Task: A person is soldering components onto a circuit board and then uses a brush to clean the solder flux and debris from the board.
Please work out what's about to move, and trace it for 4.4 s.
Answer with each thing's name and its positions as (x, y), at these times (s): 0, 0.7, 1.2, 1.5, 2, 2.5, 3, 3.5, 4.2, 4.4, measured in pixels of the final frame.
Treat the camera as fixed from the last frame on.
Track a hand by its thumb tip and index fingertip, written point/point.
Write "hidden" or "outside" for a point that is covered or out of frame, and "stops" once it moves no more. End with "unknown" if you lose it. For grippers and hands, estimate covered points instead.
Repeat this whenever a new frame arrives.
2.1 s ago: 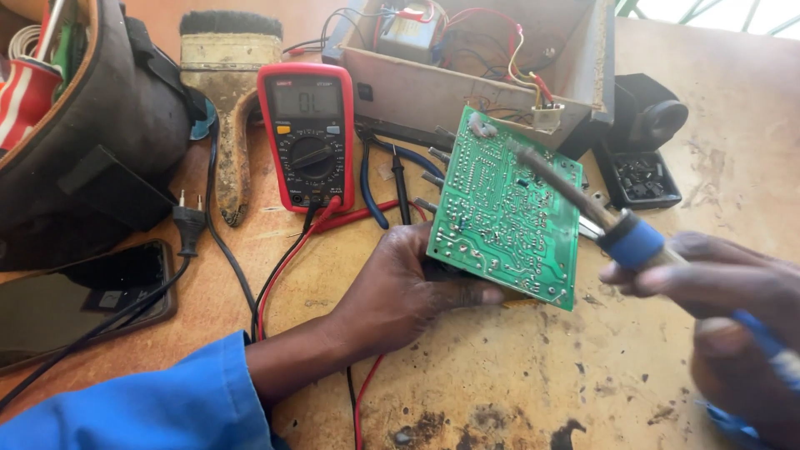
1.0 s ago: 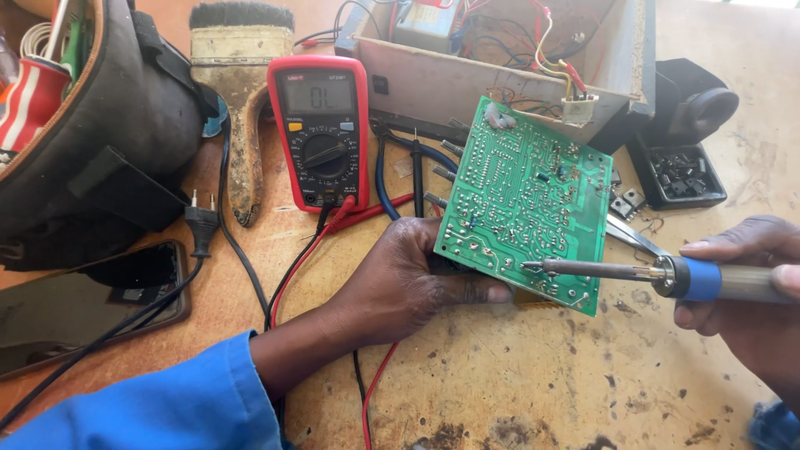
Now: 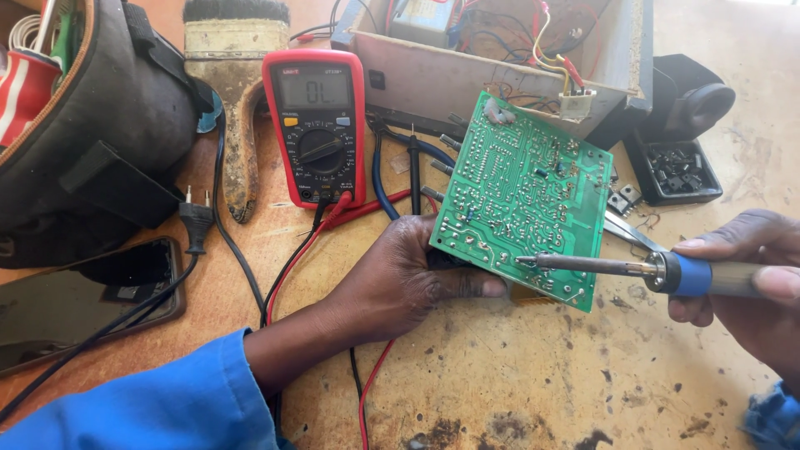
soldering iron with blue collar: (685, 275) (679, 273) (670, 271) (662, 270) (678, 274) (682, 284) (694, 281) (695, 293) (699, 282) (678, 282)
left hand: (502, 295)/(512, 268) (500, 294)/(510, 271) (500, 296)/(509, 267) (499, 294)/(507, 271) (502, 297)/(509, 274) (510, 307)/(513, 281) (516, 308)/(517, 289) (505, 310)/(507, 288) (489, 307)/(492, 295) (494, 306)/(488, 297)
right hand: (757, 277)/(691, 252) (765, 269)/(682, 249) (748, 270)/(677, 249) (738, 271)/(667, 247) (755, 277)/(684, 249) (759, 286)/(686, 258) (770, 273)/(692, 252) (767, 274)/(684, 264) (771, 268)/(689, 255) (757, 274)/(679, 255)

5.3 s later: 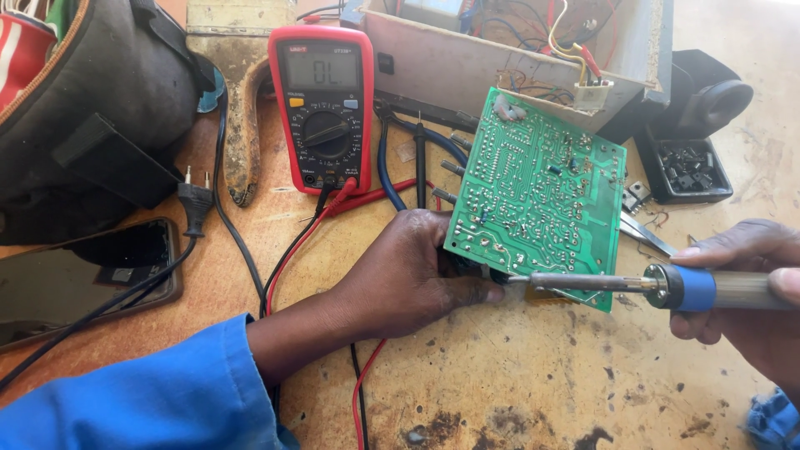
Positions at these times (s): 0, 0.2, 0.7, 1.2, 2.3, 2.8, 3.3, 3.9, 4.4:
soldering iron with blue collar: (690, 289) (695, 288) (703, 288) (716, 282) (709, 280) (709, 279) (709, 280) (713, 280) (695, 284)
black cylindrical capacitor: (499, 275) (501, 276) (499, 273) (492, 281) hidden hidden hidden (494, 286) (506, 295)
left hand: (506, 297)/(506, 277) (496, 299)/(495, 286) (455, 285)/(496, 269) (464, 279)/(482, 289) (505, 303)/(505, 287) (504, 302)/(501, 290) (505, 301)/(508, 281) (490, 311)/(490, 289) (498, 310)/(508, 279)
right hand: (768, 277)/(684, 260) (775, 274)/(684, 260) (784, 276)/(694, 259) (790, 254)/(709, 248) (787, 273)/(703, 252) (783, 270)/(703, 252) (785, 272)/(706, 252) (787, 271)/(704, 254) (779, 278)/(693, 255)

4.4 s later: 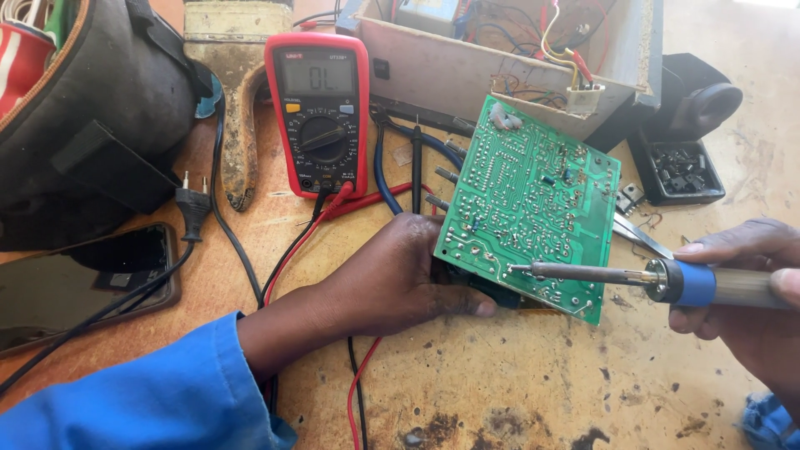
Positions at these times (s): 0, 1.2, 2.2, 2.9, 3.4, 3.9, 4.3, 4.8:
soldering iron with blue collar: (689, 284) (686, 283) (682, 289) (700, 277) (699, 279) (703, 282) (708, 276) (674, 270)
black cylindrical capacitor: (501, 296) (497, 304) (496, 311) (496, 313) (494, 313) (489, 310) (481, 321) (481, 321)
left hand: (493, 311)/(503, 280) (495, 307)/(501, 284) (496, 308)/(501, 285) (491, 312)/(502, 285) (489, 308)/(499, 284) (487, 295)/(491, 292) (478, 293)/(504, 280) (474, 293)/(500, 278)
right hand: (771, 277)/(687, 255) (761, 278)/(683, 255) (759, 283)/(678, 261) (767, 261)/(692, 252) (769, 267)/(691, 254) (774, 263)/(693, 253) (773, 255)/(701, 249) (760, 275)/(674, 244)

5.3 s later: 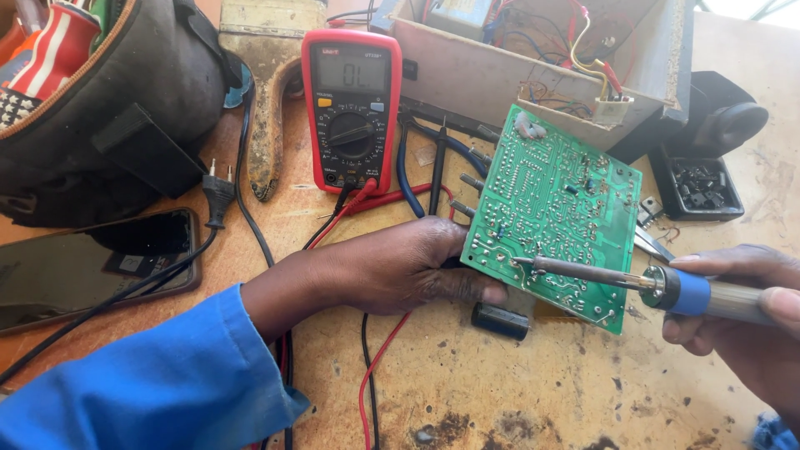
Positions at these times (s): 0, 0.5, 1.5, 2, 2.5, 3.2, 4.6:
soldering iron with blue collar: (685, 292) (695, 298) (703, 307) (705, 306) (706, 302) (719, 304) (703, 312)
left hand: (500, 300)/(508, 298) (500, 300)/(504, 300) (501, 305)/(509, 304) (506, 308)/(521, 289) (513, 306)/(531, 281) stops
right hand: (768, 296)/(679, 266) (780, 303)/(688, 270) (769, 301)/(696, 273) (757, 289)/(692, 270) (772, 296)/(700, 268) (737, 276)/(697, 274) (788, 323)/(702, 283)

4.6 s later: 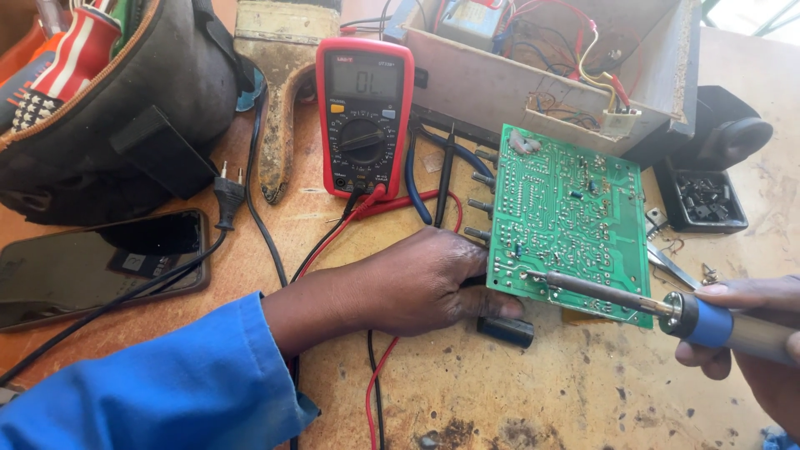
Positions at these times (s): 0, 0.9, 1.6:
soldering iron with blue collar: (705, 323) (695, 357) (678, 374)
right hand: (790, 335)/(704, 294) (734, 370)/(707, 326) (698, 438)/(690, 349)

